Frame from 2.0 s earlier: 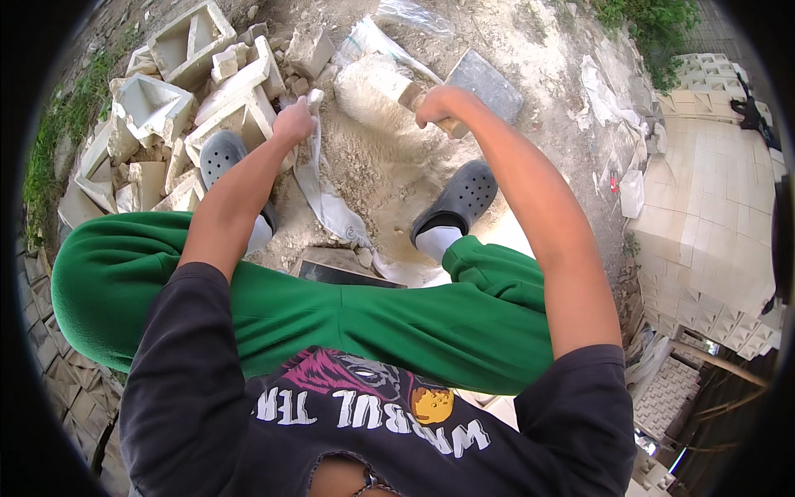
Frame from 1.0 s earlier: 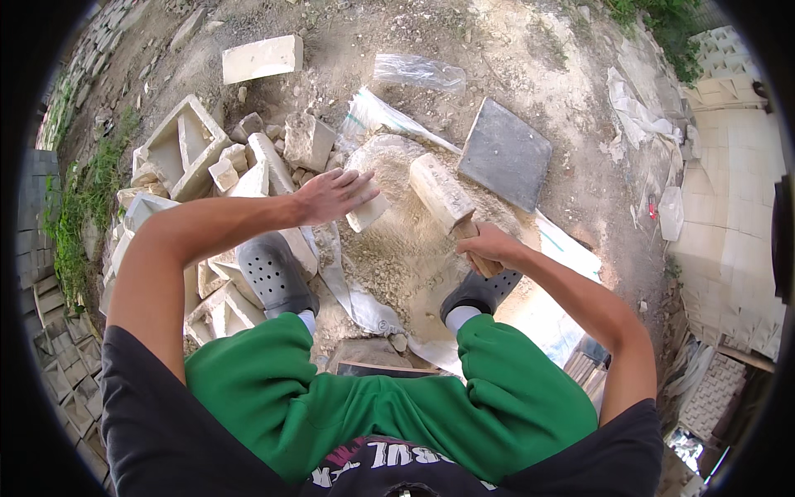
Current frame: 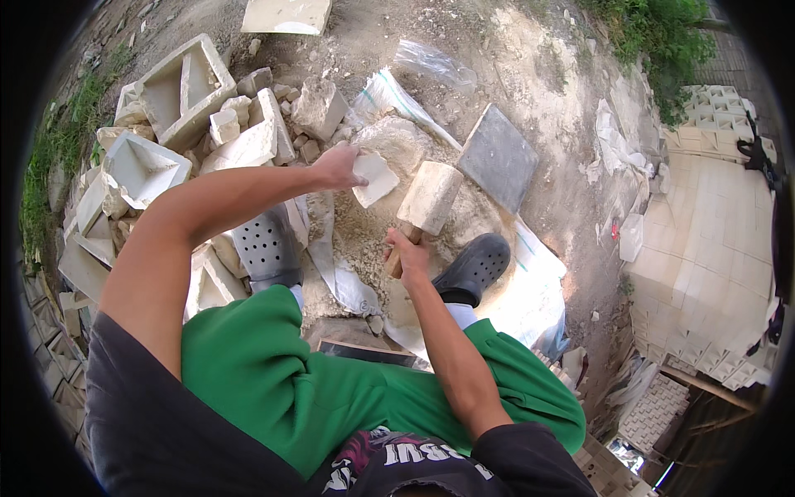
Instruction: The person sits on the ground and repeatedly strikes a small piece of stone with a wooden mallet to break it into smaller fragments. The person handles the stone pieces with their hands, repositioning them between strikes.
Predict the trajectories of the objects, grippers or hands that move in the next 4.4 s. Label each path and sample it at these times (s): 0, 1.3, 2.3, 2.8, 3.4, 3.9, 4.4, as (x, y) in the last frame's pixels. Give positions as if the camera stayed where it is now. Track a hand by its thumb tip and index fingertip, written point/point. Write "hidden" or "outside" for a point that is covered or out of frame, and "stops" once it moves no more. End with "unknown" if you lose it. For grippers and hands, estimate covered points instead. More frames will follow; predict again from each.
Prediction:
wooden mallet: (426, 205) (400, 203) (438, 192) (434, 206) (424, 204) (427, 196) (431, 194)
flat cream stone piece: (374, 179) (365, 181) (331, 165) (313, 158) stops
thin cream stone shard: hidden hidden (354, 210) (373, 208) (378, 178) (377, 171) (371, 172)
left hand: (363, 187)/(357, 153) (362, 164)/(344, 173) (332, 179)/(341, 155) (361, 214)/(371, 201) (368, 185)/(361, 172) (363, 179)/(362, 166) (359, 179)/(359, 170)
right hand: (391, 231)/(396, 233) (380, 241)/(384, 246) (407, 233)/(411, 235) (405, 242)/(408, 246) (394, 237)/(395, 241) (391, 228)/(392, 229) (390, 226)/(393, 226)

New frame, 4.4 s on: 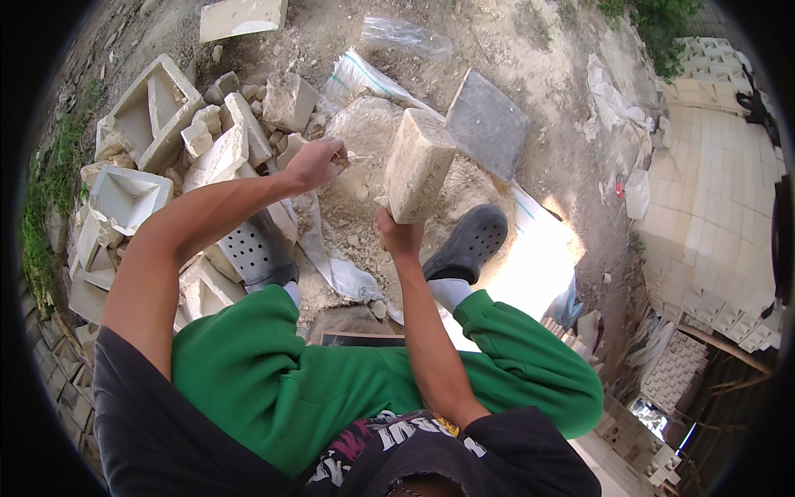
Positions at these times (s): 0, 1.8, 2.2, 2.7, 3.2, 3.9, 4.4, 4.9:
wooden mallet: (417, 171) (393, 165) (391, 172) (392, 171) (397, 162) (413, 163) (379, 173) (383, 178)

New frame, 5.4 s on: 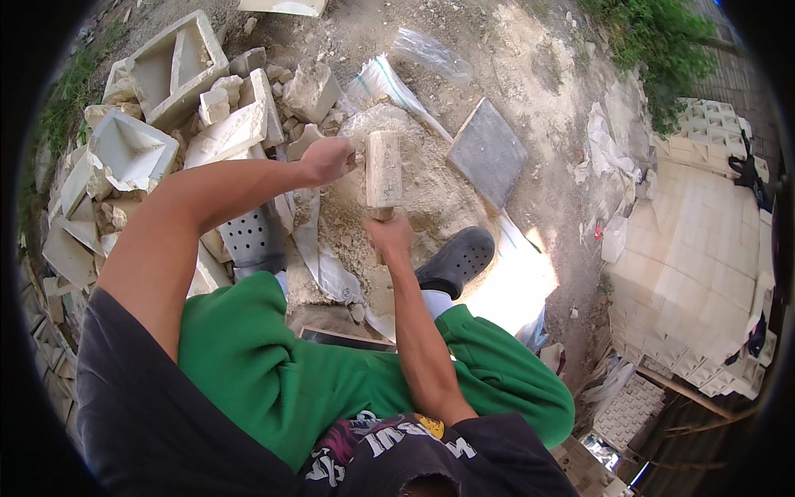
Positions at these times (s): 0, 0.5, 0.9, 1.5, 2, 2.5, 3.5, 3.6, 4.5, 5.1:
wooden mallet: (384, 175) (386, 168) (377, 172) (379, 164) (367, 165) (373, 177) (430, 166) (435, 166) (448, 166) (445, 150)
thin cream stone shard: (358, 158) (358, 159) (357, 159) (351, 160) (329, 163) (325, 184) (359, 173) (356, 173) (340, 187) (330, 196)
left hand: (352, 166)/(346, 162) (350, 167)/(346, 160) (346, 167)/(343, 154) (348, 174)/(349, 149) (330, 170)/(320, 157) (329, 186)/(316, 180) (358, 177)/(359, 167) (354, 177)/(355, 168) (339, 199)/(334, 187) (375, 237)/(381, 212)
right hand: (372, 219)/(376, 222) (371, 213)/(378, 217) (362, 211)/(369, 214) (368, 209)/(378, 210) (370, 212)/(377, 210) (370, 221)/(383, 216) (405, 209)/(407, 212) (406, 208)/(408, 206) (391, 200)/(402, 191) (401, 199)/(403, 199)

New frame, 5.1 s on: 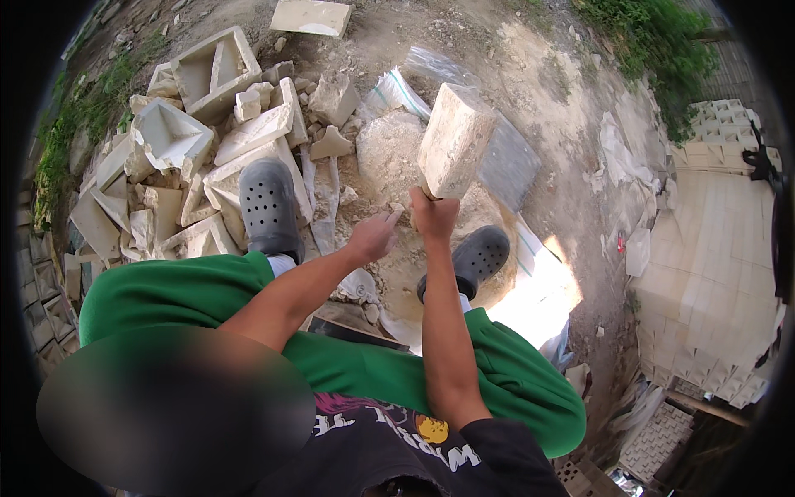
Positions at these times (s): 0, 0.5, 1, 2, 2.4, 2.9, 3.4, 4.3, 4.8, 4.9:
wooden mallet: (453, 147) (427, 169) (454, 155) (486, 129) (481, 128) (411, 160) (401, 183) (414, 177) (451, 186) (448, 184)
small stone fragment: (397, 207) (392, 203) (377, 165) (391, 161) (391, 158) hidden hidden hidden hidden hidden
left hand: (391, 238)/(398, 214) (389, 220)/(395, 208) (385, 167)/(381, 163) (385, 169)/(390, 158) (379, 160)/(386, 151) (357, 172)/(353, 168) (328, 195)/(327, 193) (358, 242)/(360, 238) (386, 203)/(387, 188) (388, 183)/(390, 165)
right hand: (413, 193)/(416, 195) (415, 215)/(421, 220) (432, 202)/(435, 207) (442, 185)/(445, 190) (432, 181)/(436, 186) (399, 203)/(409, 204) (385, 223)/(395, 223) (393, 214)/(400, 219) (424, 210)/(424, 218) (421, 210)/(422, 218)

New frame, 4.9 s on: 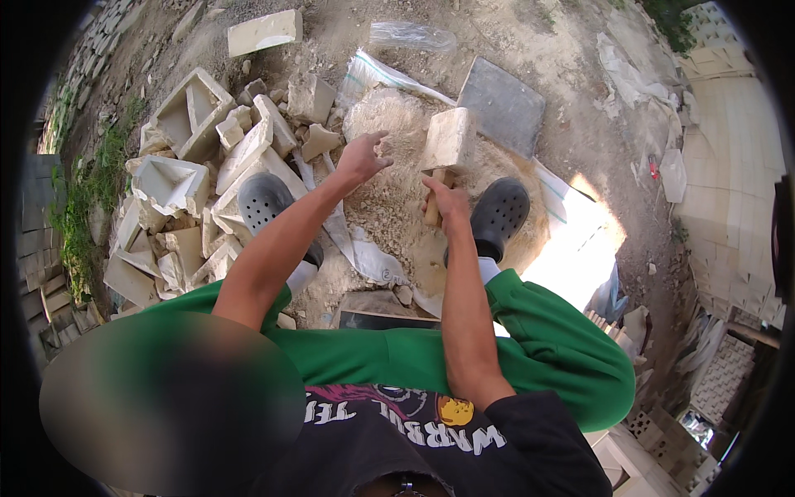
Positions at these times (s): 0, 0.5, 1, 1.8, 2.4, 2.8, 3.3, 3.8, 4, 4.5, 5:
wooden mallet: (446, 147) (419, 127) (420, 113) (409, 153) (394, 160) (370, 161) (411, 140) (419, 122) (410, 163) (433, 130) (400, 147)
thin cream stone shard: (351, 178) (351, 171) (354, 200) (356, 182) (353, 184) (353, 184) (353, 183) (351, 184) (351, 184) (378, 140) (369, 148)
left hand: (386, 162)/(384, 144) (357, 167)/(349, 156) (357, 197)/(350, 178) (352, 196)/(351, 179) (351, 195)/(350, 179) (352, 194)/(351, 178) (353, 194)/(351, 178) (352, 194)/(350, 179) (353, 193)/(350, 178) (378, 149)/(374, 132) (374, 148)/(372, 142)
right hand: (425, 180)/(431, 188) (397, 173)/(410, 170) (399, 164)/(408, 162) (403, 191)/(415, 193) (391, 203)/(405, 199) (382, 197)/(395, 186) (394, 183)/(402, 176) (398, 174)/(409, 175) (406, 203)/(414, 205) (416, 180)/(420, 185) (395, 183)/(404, 180)

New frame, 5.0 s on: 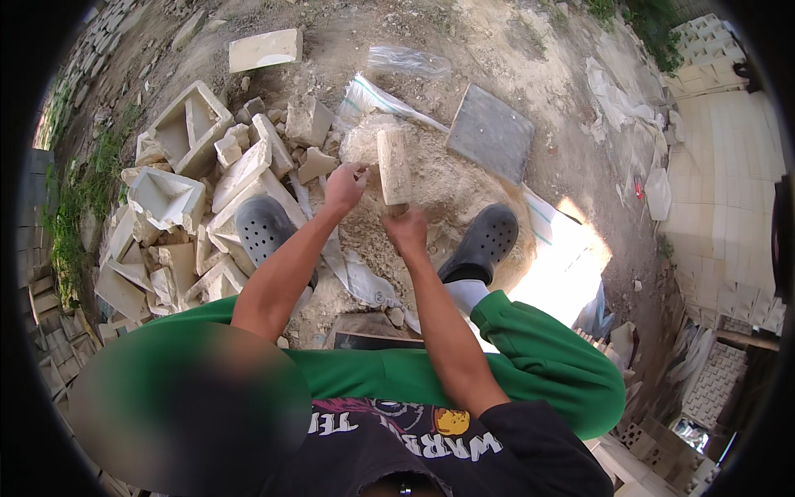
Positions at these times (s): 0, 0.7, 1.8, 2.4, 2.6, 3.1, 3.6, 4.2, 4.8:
wooden mallet: (394, 173) (396, 164) (402, 178) (397, 175) (418, 154) (412, 162) (406, 159) (406, 169) (392, 182)
right hand: (389, 208)/(397, 205) (398, 212)/(409, 213) (393, 221)/(399, 223) (391, 220)/(399, 216) (393, 201)/(402, 197) (398, 209)/(406, 212) (385, 202)/(399, 198) (391, 209)/(404, 200) (391, 220)/(401, 219)

